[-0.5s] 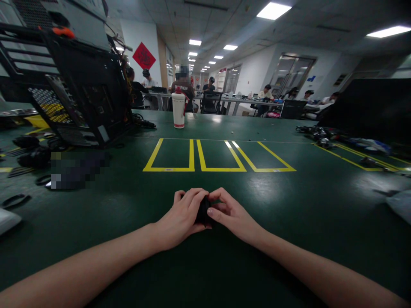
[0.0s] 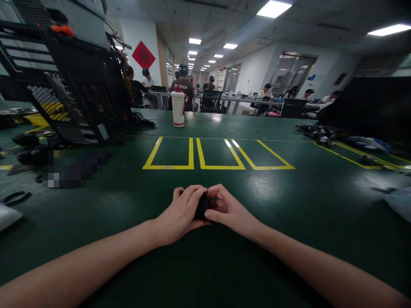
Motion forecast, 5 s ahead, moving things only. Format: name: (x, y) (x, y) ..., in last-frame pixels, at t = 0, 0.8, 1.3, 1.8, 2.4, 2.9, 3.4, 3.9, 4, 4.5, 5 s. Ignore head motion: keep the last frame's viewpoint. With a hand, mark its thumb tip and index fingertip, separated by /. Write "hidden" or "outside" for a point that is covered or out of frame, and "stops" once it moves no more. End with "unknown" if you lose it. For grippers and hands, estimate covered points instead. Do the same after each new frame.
left hand: (206, 221)/(210, 192) (205, 221)/(208, 191) (205, 221)/(209, 191) (198, 219)/(202, 192) (200, 220)/(203, 192) (199, 220)/(204, 192) stops
right hand: (208, 212)/(207, 197) (206, 205)/(204, 196) (207, 205)/(205, 197) (203, 210)/(200, 199) (202, 208)/(200, 197) (203, 208)/(200, 199) (202, 211)/(200, 198) (201, 219)/(201, 197) (202, 213)/(201, 194) (201, 216)/(199, 199) (202, 220)/(201, 200)

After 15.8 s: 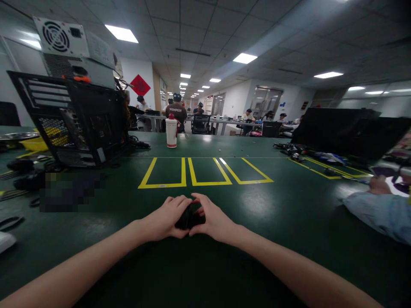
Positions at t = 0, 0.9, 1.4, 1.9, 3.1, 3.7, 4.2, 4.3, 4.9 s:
black computer mouse: (184, 216) hidden hidden hidden (193, 199) stops
right hand: (191, 236)/(192, 195) (231, 219)/(226, 212) (242, 217)/(237, 213) (214, 213)/(210, 210) (199, 205)/(198, 193) (200, 203)/(198, 194) stops

